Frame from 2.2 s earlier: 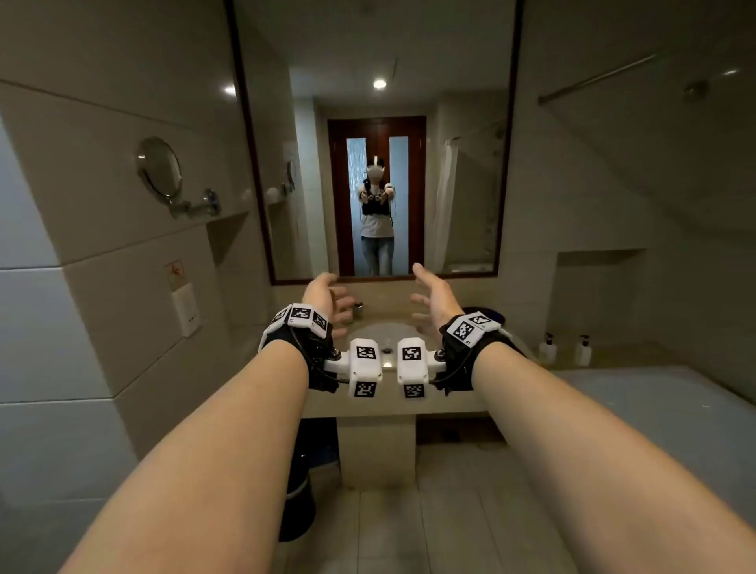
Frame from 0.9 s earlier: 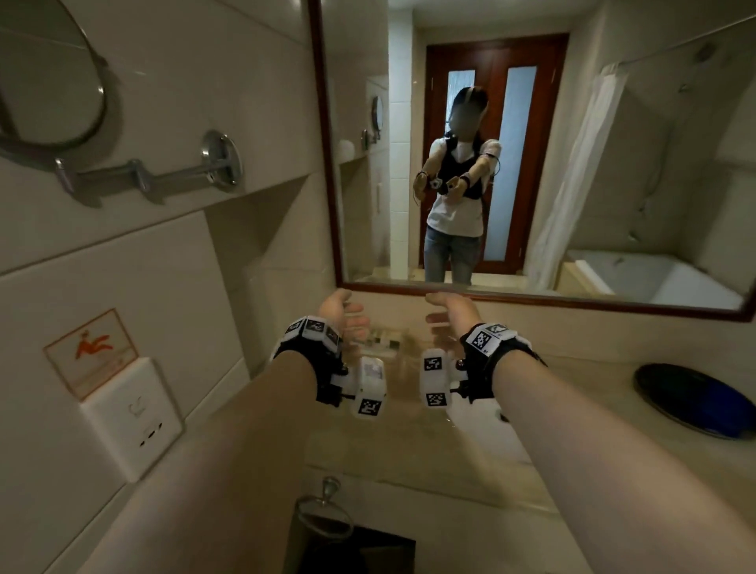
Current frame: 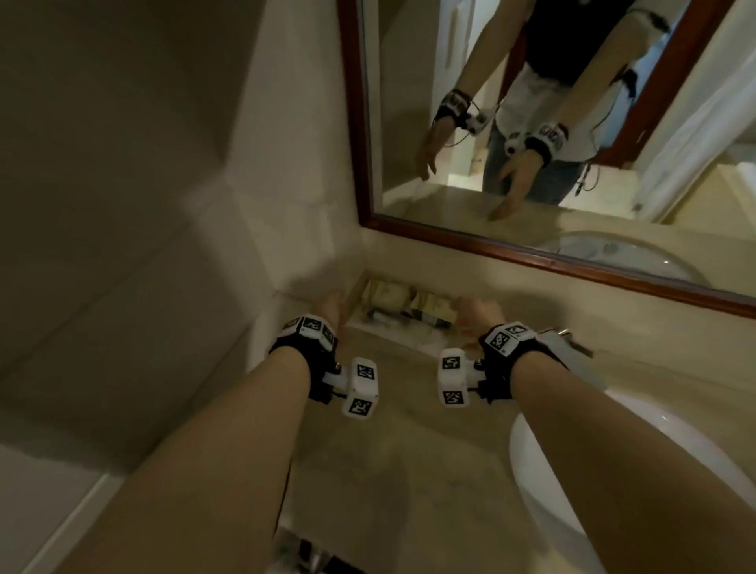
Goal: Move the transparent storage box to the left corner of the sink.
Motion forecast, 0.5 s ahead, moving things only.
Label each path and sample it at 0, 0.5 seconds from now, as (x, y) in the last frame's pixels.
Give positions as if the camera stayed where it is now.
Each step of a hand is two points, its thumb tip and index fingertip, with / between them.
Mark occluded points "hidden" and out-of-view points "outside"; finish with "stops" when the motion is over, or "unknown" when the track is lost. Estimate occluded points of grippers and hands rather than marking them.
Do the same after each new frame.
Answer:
left hand: (342, 293)/(348, 314) (353, 311)/(347, 316)
right hand: (455, 305)/(461, 310) (458, 328)/(459, 323)

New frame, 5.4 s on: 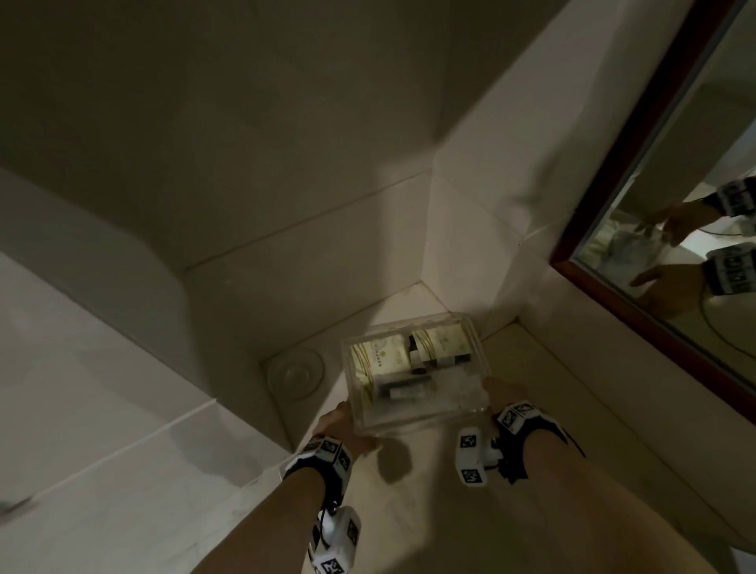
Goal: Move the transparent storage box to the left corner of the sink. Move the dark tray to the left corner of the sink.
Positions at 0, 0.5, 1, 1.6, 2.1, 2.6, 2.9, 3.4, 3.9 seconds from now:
transparent storage box with toiletries: (415, 372) (410, 363) (405, 345) (389, 330) (393, 329) (393, 329) (393, 329) (393, 329) hidden
left hand: (378, 436)/(358, 410) (379, 427)/(368, 408) (382, 409)/(368, 396) (377, 386)/(361, 378) (397, 367)/(366, 347) (534, 362)/(517, 367) (644, 511)/(673, 546) unknown
right hand: (487, 392)/(500, 374) (489, 368)/(499, 367) (470, 350)/(473, 351) (441, 337)/(443, 338) unknown

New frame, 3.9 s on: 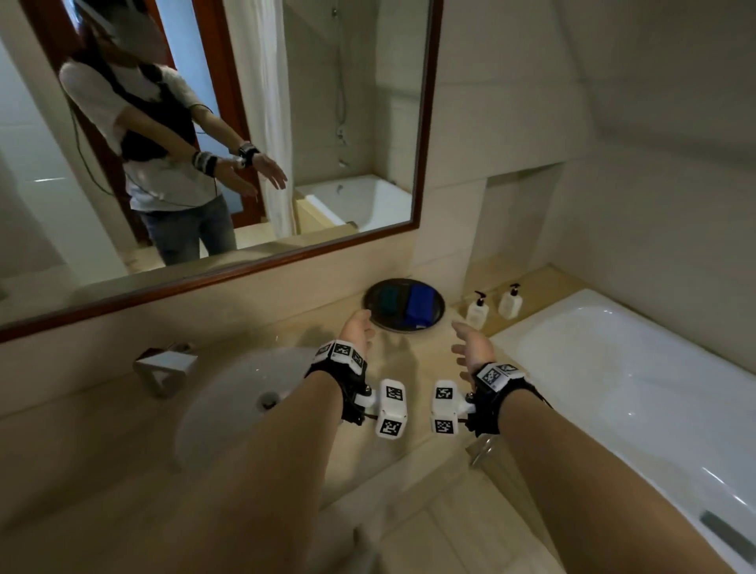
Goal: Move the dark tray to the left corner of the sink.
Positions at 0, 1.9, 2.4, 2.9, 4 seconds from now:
round dark tray: (404, 304) (403, 312) (405, 310) (402, 303) (264, 481)
blue towel: (419, 304) (417, 318) (418, 315) (417, 307) (288, 467)
right hand: (450, 322)/(452, 331) (430, 286)/(429, 290) (430, 290)/(429, 287) (428, 278)/(428, 279) (295, 399)/(300, 408)

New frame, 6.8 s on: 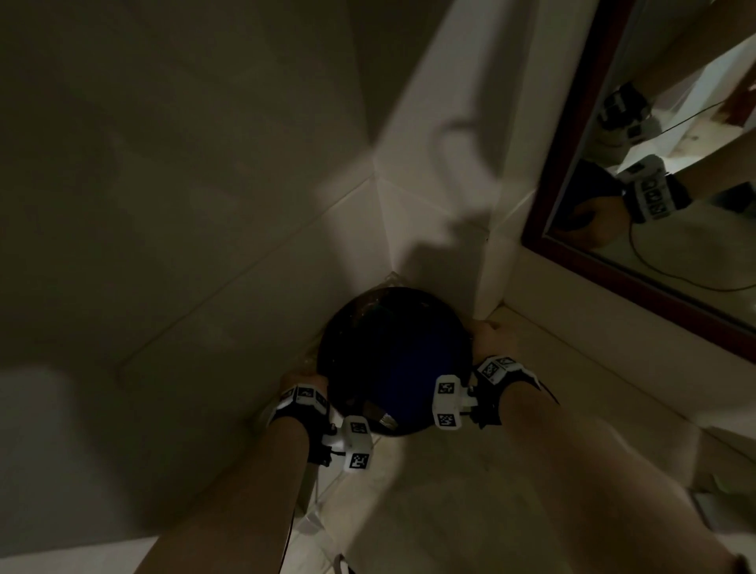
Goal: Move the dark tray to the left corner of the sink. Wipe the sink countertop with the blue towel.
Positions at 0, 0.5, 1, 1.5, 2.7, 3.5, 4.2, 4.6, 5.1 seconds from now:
blue towel: hidden (415, 375) (420, 375) (422, 373) (405, 369) (514, 470) outside outside hidden

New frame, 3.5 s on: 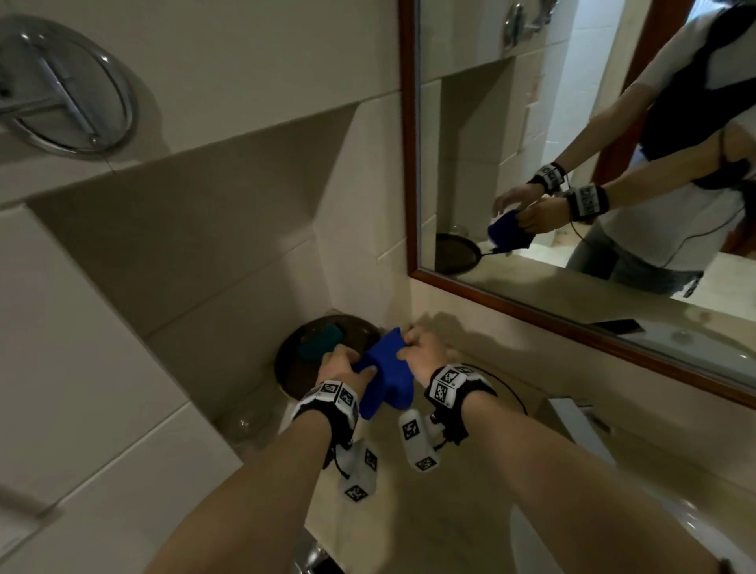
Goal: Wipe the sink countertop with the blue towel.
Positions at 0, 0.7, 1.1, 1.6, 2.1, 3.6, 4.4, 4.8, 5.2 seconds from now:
blue towel: (386, 373) (466, 474) outside outside outside outside outside outside outside
left hand: (373, 367)/(358, 360) (451, 480)/(459, 471) outside outside outside outside outside outside outside
right hand: (395, 354)/(398, 347) (475, 478)/(490, 447) outside outside unknown

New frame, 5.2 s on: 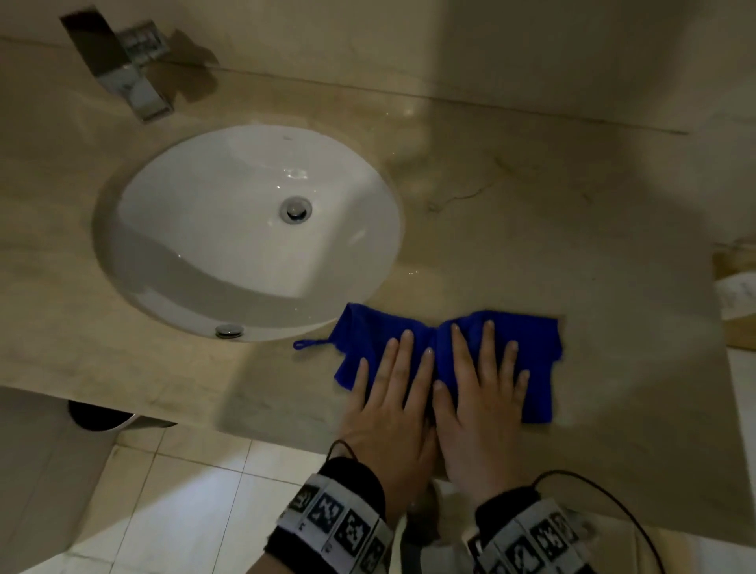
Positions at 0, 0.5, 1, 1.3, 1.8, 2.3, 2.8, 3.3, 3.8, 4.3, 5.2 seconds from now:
blue towel: (446, 355) (455, 301) (460, 295) (460, 317) (462, 299) (469, 253) (472, 243) (467, 228) (444, 181) (433, 184) (414, 136)
left hand: (438, 414)/(423, 360) (450, 344)/(437, 288) (453, 343)/(439, 284) (456, 370)/(439, 310) (454, 350)/(435, 291) (468, 298)/(443, 246) (478, 296)/(449, 243) (433, 273)/(428, 214) (407, 261)/(387, 218) (380, 252)/(373, 211) (357, 220)/(341, 187)
right hand: (439, 371)/(458, 319) (444, 311)/(461, 261) (446, 307)/(463, 258) (449, 334)/(465, 282) (450, 316)/(466, 265) (461, 270)/(472, 220) (463, 260)/(467, 211) (412, 251)/(456, 200) (384, 214)/(417, 152) (390, 209)/(409, 157) (374, 160)/(389, 134)

